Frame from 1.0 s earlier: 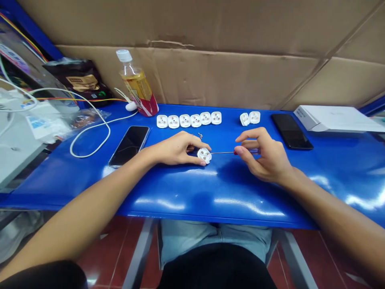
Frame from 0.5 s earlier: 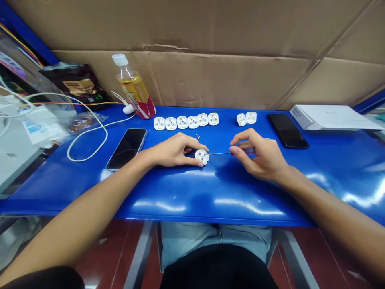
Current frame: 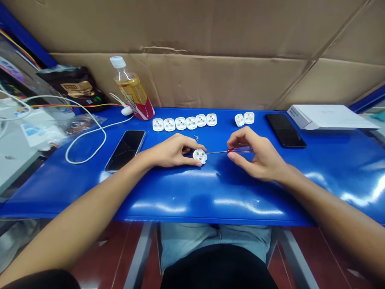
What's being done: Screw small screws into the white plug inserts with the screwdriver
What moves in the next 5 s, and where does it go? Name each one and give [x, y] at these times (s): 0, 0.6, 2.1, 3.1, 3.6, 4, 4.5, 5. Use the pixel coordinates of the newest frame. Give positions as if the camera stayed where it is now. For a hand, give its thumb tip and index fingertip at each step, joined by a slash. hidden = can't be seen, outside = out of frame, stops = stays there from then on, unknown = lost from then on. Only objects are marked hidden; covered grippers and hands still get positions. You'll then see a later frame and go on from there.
red-handled screwdriver: [230, 151] [249, 136] [220, 137] [226, 133] [226, 136] [227, 139] [227, 141] [230, 144]
small metal screw: hidden hidden hidden [196, 132] [198, 135] [199, 140] [204, 140] [204, 144]
left hand: [203, 166]/[208, 155] [204, 168]/[209, 158] [192, 167]/[197, 150] [200, 142]/[200, 130] [201, 139]/[200, 138] [199, 142]/[200, 142] [205, 141]/[205, 141] [204, 160]/[208, 140]
right hand: [228, 153]/[230, 148] [248, 122]/[252, 126] [223, 141]/[217, 137] [231, 139]/[225, 133] [232, 142]/[225, 135] [230, 142]/[225, 138] [230, 147]/[226, 142] [231, 149]/[226, 147]

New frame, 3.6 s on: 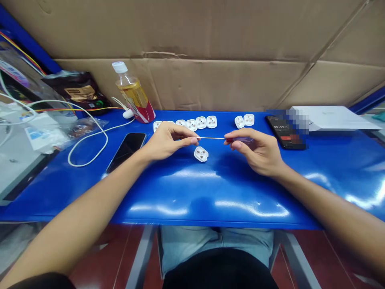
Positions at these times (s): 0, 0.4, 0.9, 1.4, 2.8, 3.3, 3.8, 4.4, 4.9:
red-handled screwdriver: [226, 139] [228, 141] [227, 143] [230, 147] [228, 154] stops
small metal screw: [199, 138] [200, 143] [204, 142] [205, 147] hidden hidden hidden hidden hidden
left hand: [201, 141]/[200, 140] [200, 144]/[200, 144] [205, 143]/[205, 144] [204, 162]/[208, 142] [204, 163]/[206, 151] [204, 163]/[206, 151] [204, 163]/[207, 150] [203, 162]/[208, 148] [203, 161]/[209, 147]
right hand: [232, 145]/[225, 138] [230, 145]/[225, 140] [230, 149]/[226, 144] [231, 151]/[227, 150] [229, 157]/[224, 158] [229, 157]/[225, 157] [229, 155]/[225, 151] [227, 156]/[226, 154] [227, 157]/[226, 156]

